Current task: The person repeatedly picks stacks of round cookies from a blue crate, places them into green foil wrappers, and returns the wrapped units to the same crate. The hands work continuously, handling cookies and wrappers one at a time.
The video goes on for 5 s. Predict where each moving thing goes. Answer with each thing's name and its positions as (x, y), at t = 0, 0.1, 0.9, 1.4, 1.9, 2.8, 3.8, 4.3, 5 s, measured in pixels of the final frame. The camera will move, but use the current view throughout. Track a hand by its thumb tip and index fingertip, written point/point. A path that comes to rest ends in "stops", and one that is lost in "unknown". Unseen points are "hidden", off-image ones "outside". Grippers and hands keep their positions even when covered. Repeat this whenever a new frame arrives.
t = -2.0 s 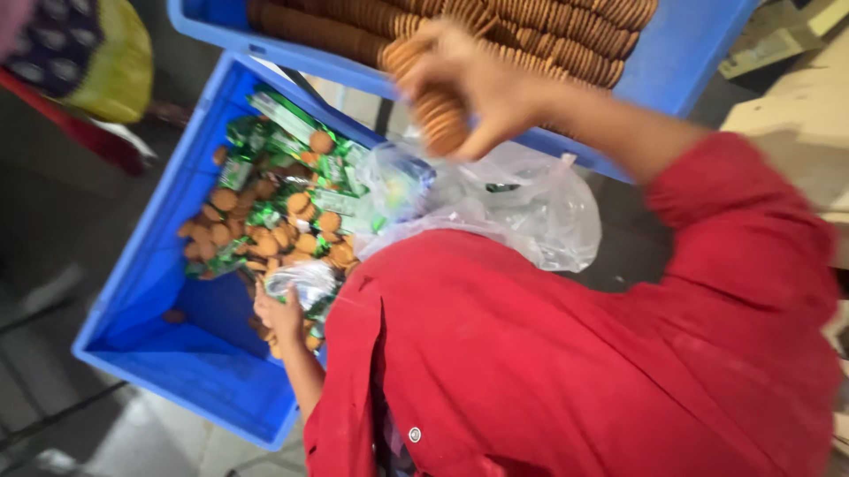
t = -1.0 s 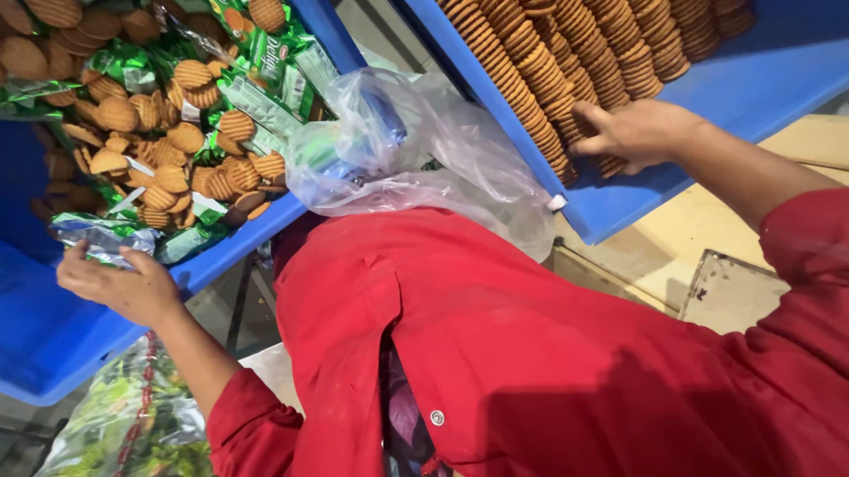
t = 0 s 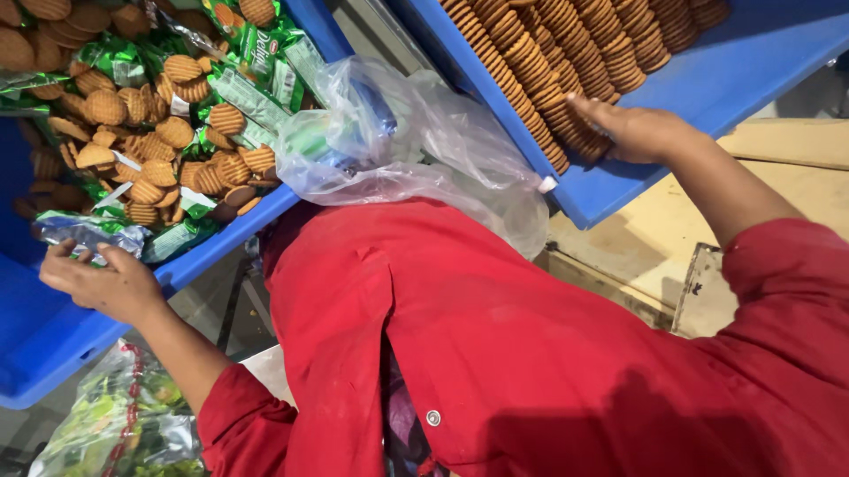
empty green and silver foil wrapper: (90, 235) (95, 236) (100, 232) (98, 234) (100, 239) (93, 241) (92, 240) (95, 238) (98, 259)
left hand: (110, 262)/(76, 250) (109, 262)/(77, 251) (112, 255)/(91, 247) (112, 253)/(91, 245) (115, 255)/(96, 249) (127, 256)/(115, 251) (140, 249)/(128, 249) (150, 246)/(140, 245) (166, 241)/(160, 239)
right hand: (616, 153)/(572, 102) (605, 164)/(588, 96) (560, 151)/(555, 132) (577, 153)/(596, 119) (580, 159)/(589, 124) (562, 121)/(583, 92) (540, 126)/(562, 84) (551, 129)/(565, 94) (538, 151)/(547, 130)

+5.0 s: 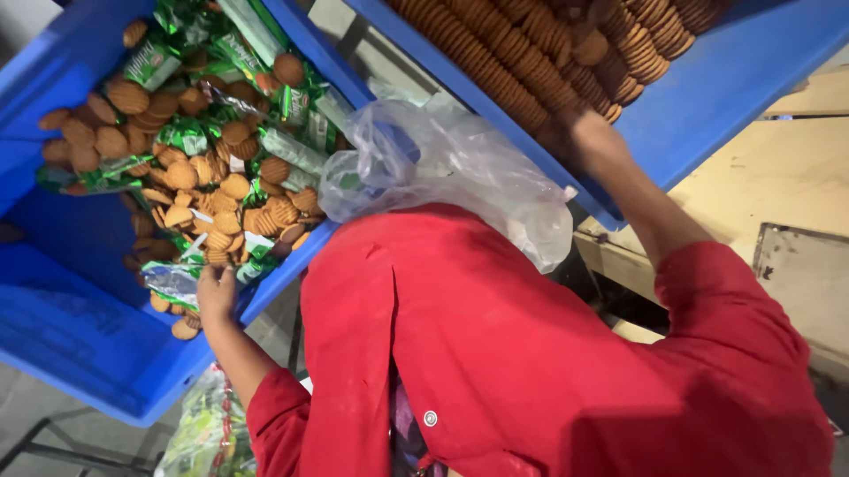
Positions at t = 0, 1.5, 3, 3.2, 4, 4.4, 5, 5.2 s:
empty green and silver foil wrapper: (178, 282) (176, 275) (206, 249) (241, 239) (462, 203) (459, 210) (454, 220) (457, 238)
left hand: (229, 263)/(225, 262) (233, 254)/(230, 253) (245, 249)/(243, 244) (250, 255)/(242, 243) (176, 232)/(182, 230) (169, 243)/(180, 242) (171, 223)/(185, 225) (208, 216)/(208, 217)
right hand: (558, 147)/(565, 126) (598, 82)/(603, 58) (230, 267)/(172, 250) (257, 239)/(242, 224) (468, 205)/(465, 195) (451, 229)/(450, 222) (447, 228)/(468, 207) (439, 236)/(450, 216)

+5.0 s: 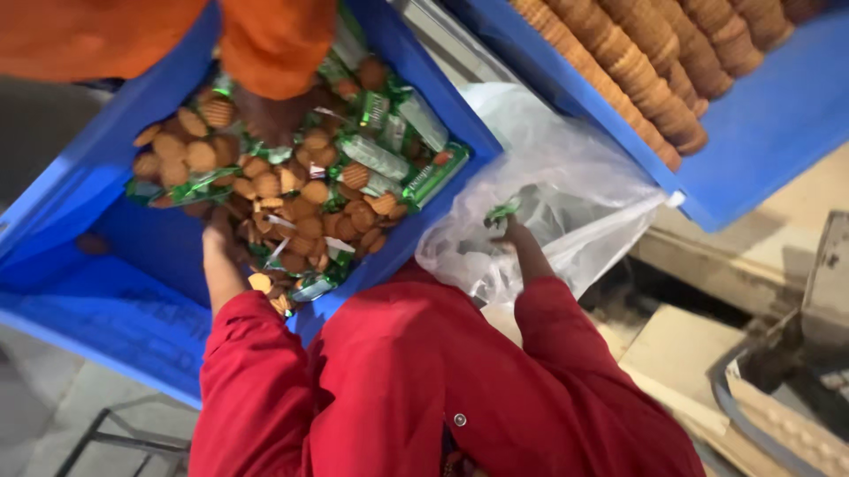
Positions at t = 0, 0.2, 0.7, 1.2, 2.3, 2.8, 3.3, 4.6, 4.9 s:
empty green and silver foil wrapper: (501, 213) (505, 231) hidden hidden hidden hidden hidden hidden hidden
green foil cookie packet: (190, 191) (190, 191) (265, 186) (272, 235) (298, 227) (237, 231) (254, 225) (276, 221) (286, 218)
left hand: (234, 200)/(246, 203) (267, 195)/(266, 197) (274, 190)/(263, 168) (253, 256)/(241, 208) (323, 227)/(290, 210) (239, 237)/(223, 212) (275, 227)/(247, 191) (281, 204)/(264, 193) (275, 198)/(264, 196)
right hand: (494, 221)/(516, 201) (488, 228)/(499, 209) (299, 225)/(286, 184) (289, 222)/(276, 222) (315, 217)/(317, 208) (324, 280)/(328, 274) (271, 237)/(274, 216) (280, 220)/(277, 208) (293, 194)/(302, 189)

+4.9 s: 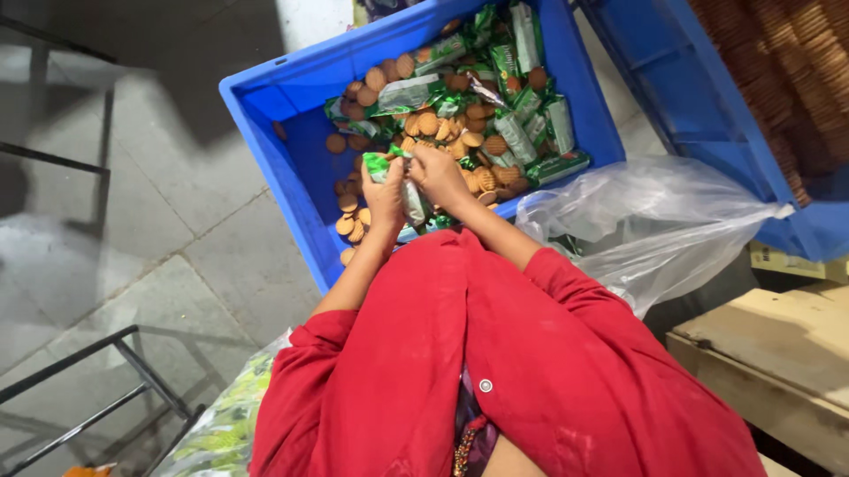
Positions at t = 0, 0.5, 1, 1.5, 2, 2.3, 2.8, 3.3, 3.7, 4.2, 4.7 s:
green foil cookie packet: (395, 182) (381, 176) (392, 173) (420, 177) (411, 178) (406, 193) (385, 193) (405, 181) (419, 177) (410, 181) (394, 220)
stack of round cookies: hidden hidden (389, 167) (402, 174) (408, 183) (406, 188) (399, 185) (410, 186) (418, 173) (418, 181) (564, 161)
left hand: (396, 160)/(387, 157) (389, 151)/(376, 148) (383, 150)/(373, 146) (381, 151)/(401, 155) (385, 151)/(409, 146) (379, 153)/(402, 142) (379, 180)/(397, 183) (387, 189)/(399, 183) (401, 176)/(416, 174) (392, 195)/(394, 176) (387, 212)/(360, 192)
right hand: (411, 163)/(418, 162) (404, 176)/(410, 178) (420, 160)/(423, 166) (435, 150)/(444, 154) (415, 215)/(396, 135) (420, 232)/(393, 179) (401, 228)/(390, 175) (406, 212)/(404, 169) (414, 189)/(420, 149) (427, 207)/(426, 161) (546, 194)/(568, 132)

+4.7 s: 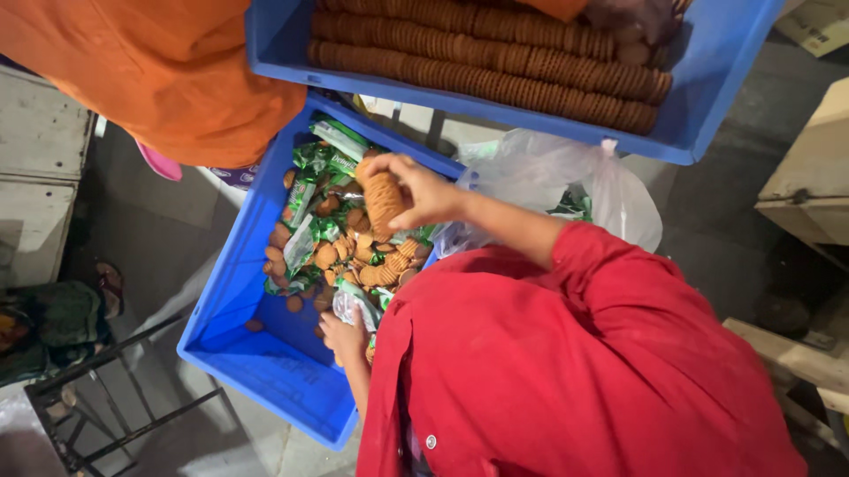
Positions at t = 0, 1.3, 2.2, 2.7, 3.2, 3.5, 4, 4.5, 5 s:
green foil cookie packet: (353, 306) (310, 298) stops
stack of round cookies: (382, 195) (377, 237) (377, 194) (631, 12) (447, 138) (430, 169) (441, 185) (552, 62) (669, 38)
left hand: (350, 301)/(322, 301) (358, 226)/(389, 224) (371, 226)/(374, 205) (341, 300)/(336, 302) (443, 174)/(447, 142) (428, 171)/(451, 156) (443, 190)/(464, 172) (427, 208)/(417, 186) (382, 281)/(371, 282)
right hand: (391, 228)/(365, 173) (392, 252)/(353, 201) (397, 226)/(361, 159) (659, 51)/outside (482, 171)/(423, 106) (449, 199)/(395, 135) (457, 192)/(416, 150) (571, 95)/(524, 33) (714, 45)/(641, 35)

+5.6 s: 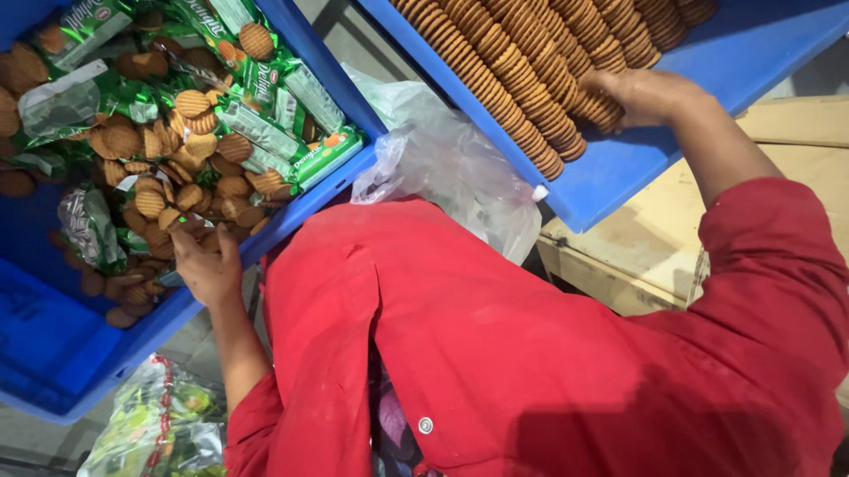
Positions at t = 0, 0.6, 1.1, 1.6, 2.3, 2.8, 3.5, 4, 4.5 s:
left hand: (222, 227)/(194, 222) (216, 229)/(192, 229) (219, 228)/(199, 228) (224, 227)/(207, 228) stops
right hand: (623, 127)/(584, 85) (597, 134)/(603, 95) (577, 115)/(579, 80) (577, 107)/(578, 69) (565, 101)/(576, 67) (584, 117)/(590, 71) (582, 124)/(597, 93) (611, 112)/(607, 95) (615, 115)/(617, 99)

